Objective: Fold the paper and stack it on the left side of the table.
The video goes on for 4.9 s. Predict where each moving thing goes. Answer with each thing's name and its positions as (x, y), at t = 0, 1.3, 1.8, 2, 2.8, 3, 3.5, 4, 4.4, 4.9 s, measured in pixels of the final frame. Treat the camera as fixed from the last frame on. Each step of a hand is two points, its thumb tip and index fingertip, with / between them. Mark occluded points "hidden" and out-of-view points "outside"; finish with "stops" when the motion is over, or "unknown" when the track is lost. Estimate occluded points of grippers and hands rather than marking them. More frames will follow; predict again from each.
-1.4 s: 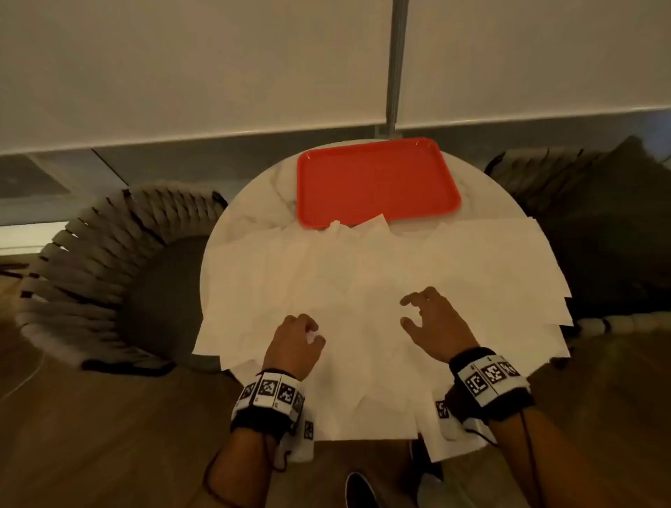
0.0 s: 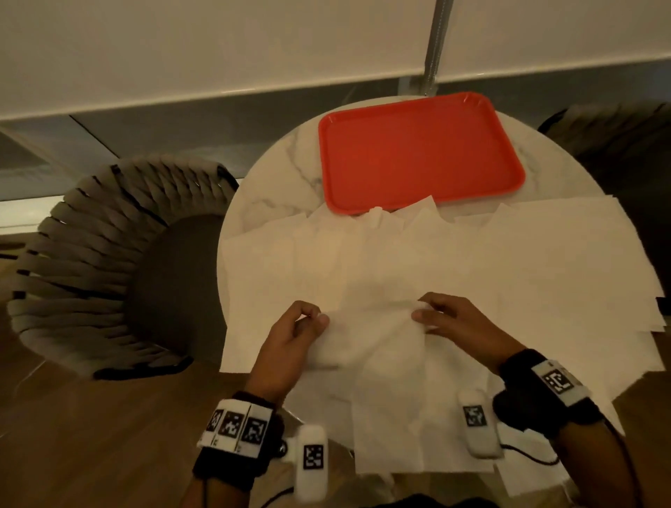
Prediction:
white paper napkin: (369, 351) (372, 296) (290, 170) (296, 179) (297, 172) (297, 172) (297, 172) (297, 172) (297, 172) hidden
white paper napkin: hidden hidden hidden hidden (376, 292) (386, 297) (355, 305) (380, 296) (370, 285) (297, 164)
left hand: (323, 315)/(321, 325) (351, 262)/(348, 275) (268, 159)/(268, 167) (276, 161)/(273, 168) (392, 289)/(375, 286) (414, 291)/(386, 283) (356, 286)/(352, 279) (370, 272)/(364, 265) (335, 256)/(339, 260) (272, 158)/(274, 165)
right hand: (409, 315)/(410, 319) (389, 272)/(375, 258) (397, 274)/(394, 267) (393, 280)/(391, 272) (377, 299)/(389, 300) (379, 314)/(386, 301) (406, 293)/(406, 267) (404, 266)/(382, 267) (369, 259)/(363, 247) (395, 236)/(393, 233)

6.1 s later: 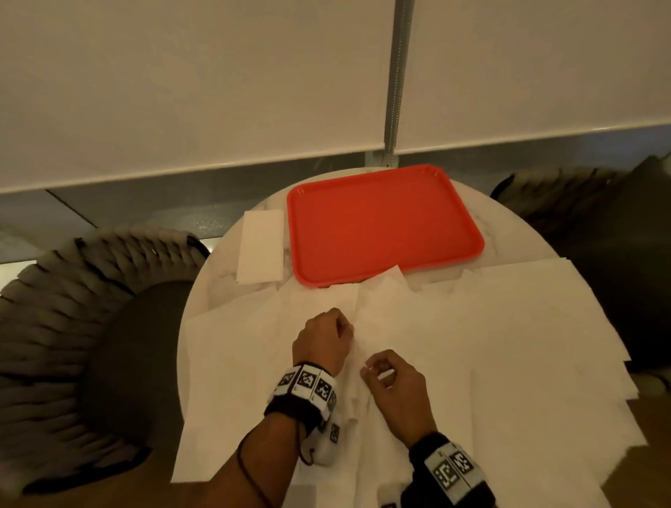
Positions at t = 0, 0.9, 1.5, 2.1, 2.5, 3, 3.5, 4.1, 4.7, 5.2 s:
white paper napkin: (341, 325) (352, 327) (322, 336) (326, 324) (311, 307) (336, 365) (317, 331) (272, 273) (262, 246) (260, 246)
white paper napkin: hidden hidden hidden hidden hidden hidden hidden hidden (304, 344) (322, 348)
left hand: (352, 323)/(347, 328) (306, 340)/(304, 366) (284, 363)/(278, 364) (275, 349)/(262, 330) (339, 314)/(338, 298) (290, 335)/(283, 315) (309, 291)/(304, 289) (241, 255)/(246, 266) (238, 227)/(230, 235) (314, 323)/(320, 295)
right hand: (364, 371)/(367, 371) (361, 398)/(361, 378) (340, 327)/(351, 289) (347, 285)/(351, 281) (320, 375)/(315, 361) (385, 359)/(363, 344) (312, 316)/(304, 304) (296, 293)/(294, 283) (335, 333)/(347, 320) (353, 317)/(351, 321)

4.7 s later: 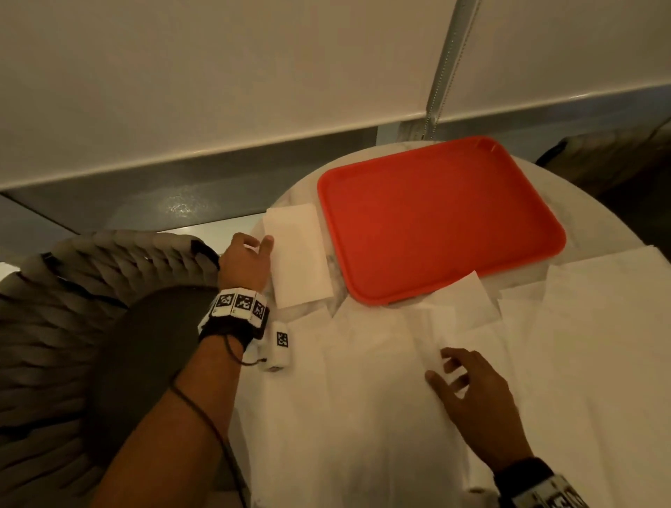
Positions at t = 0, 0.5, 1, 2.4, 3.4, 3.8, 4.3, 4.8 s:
white paper napkin: (388, 388) (448, 419) (654, 408) (419, 395) (299, 255) stops
white paper napkin: hidden hidden hidden hidden (390, 373) (390, 373) (446, 385) (611, 420)
left hand: (271, 236)/(259, 247) (416, 375)/(416, 335) (571, 395)/(542, 373) (450, 385)/(436, 389) (275, 233)/(268, 242) (282, 276)/(278, 282) (391, 393)/(389, 388) (605, 394)/(583, 374)
right hand: (426, 373)/(436, 352) (486, 377)/(481, 380) outside (444, 343)/(399, 339) (414, 351)/(413, 341) (426, 353)/(440, 320) (496, 377)/(498, 382) outside

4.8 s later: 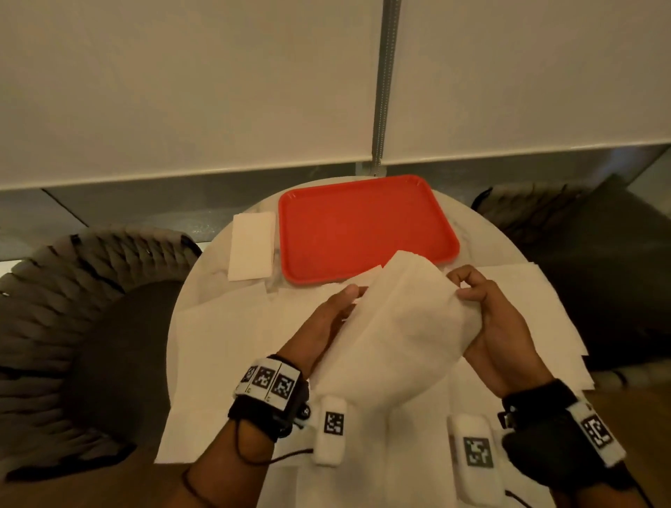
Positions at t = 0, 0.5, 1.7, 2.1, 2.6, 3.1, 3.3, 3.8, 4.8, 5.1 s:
white paper napkin: (398, 330) (394, 328) (264, 265) (258, 251) (251, 245) (251, 245) (251, 245) (251, 245) (251, 245) hidden
white paper napkin: hidden hidden hidden (317, 340) (317, 340) (326, 322) (350, 322) (388, 327) (300, 292) (254, 242)
left hand: (362, 286)/(378, 295) (367, 312)/(359, 292) (236, 246)/(239, 250) (239, 232)/(232, 237) (280, 313)/(281, 301) (296, 335)/(287, 312) (330, 307)/(319, 270) (348, 293)/(347, 274) (270, 262)/(270, 273) (231, 227)/(232, 235)
right hand: (457, 290)/(451, 294) (425, 337)/(411, 320) (299, 306)/(291, 301) (286, 358)/(283, 333) (328, 292)/(343, 274) (338, 289)/(341, 287) (363, 275)/(366, 273) (426, 300)/(424, 282) (343, 254)/(329, 267) (348, 302)/(350, 300)

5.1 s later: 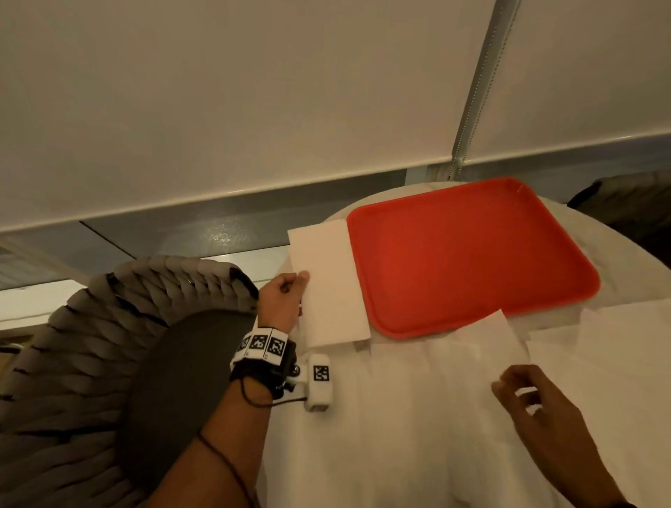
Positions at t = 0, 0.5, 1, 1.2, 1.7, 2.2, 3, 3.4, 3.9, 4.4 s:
white paper napkin: hidden (436, 404) (436, 404) (436, 404) (505, 384) outside outside (633, 481) (581, 488) (550, 453)
left hand: (304, 272)/(305, 281) (301, 278)/(290, 279) (346, 412)/(344, 400) (362, 449)/(360, 440) (442, 438)/(429, 414) outside (562, 451)/(533, 415) outside/(605, 427) (543, 449)/(556, 441) (539, 439)/(537, 406)
right hand: (494, 385)/(499, 384) (474, 418)/(477, 418) (467, 345)/(469, 332) (455, 364)/(456, 348) (530, 351)/(534, 357) outside outside outside/(650, 463) (651, 469)/(593, 445) (574, 427)/(516, 396)

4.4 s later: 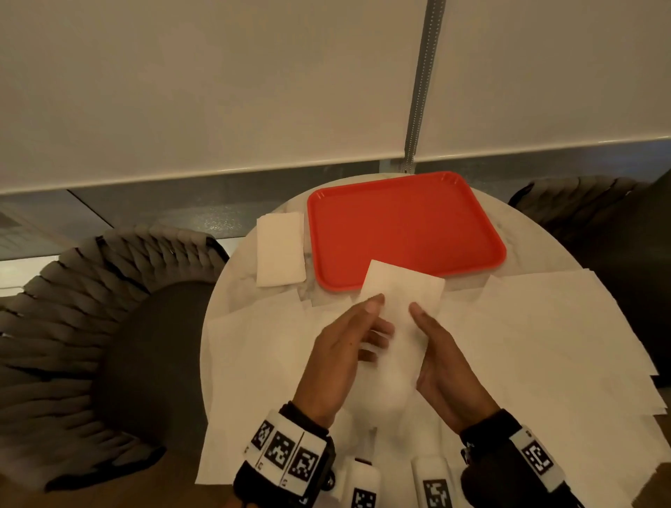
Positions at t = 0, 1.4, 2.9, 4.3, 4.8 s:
white paper napkin: (398, 335) (283, 247) (283, 247) (283, 247) hidden
white paper napkin: hidden (337, 372) (392, 418) (289, 299) (280, 245)
left hand: (371, 304)/(386, 297) (292, 310)/(291, 296) (349, 386)/(348, 388) (266, 289)/(271, 290) (261, 230)/(260, 236)
right hand: (411, 313)/(384, 301) (373, 362)/(380, 368) (415, 352)/(409, 349) (295, 296)/(282, 290) (365, 311)/(363, 303)

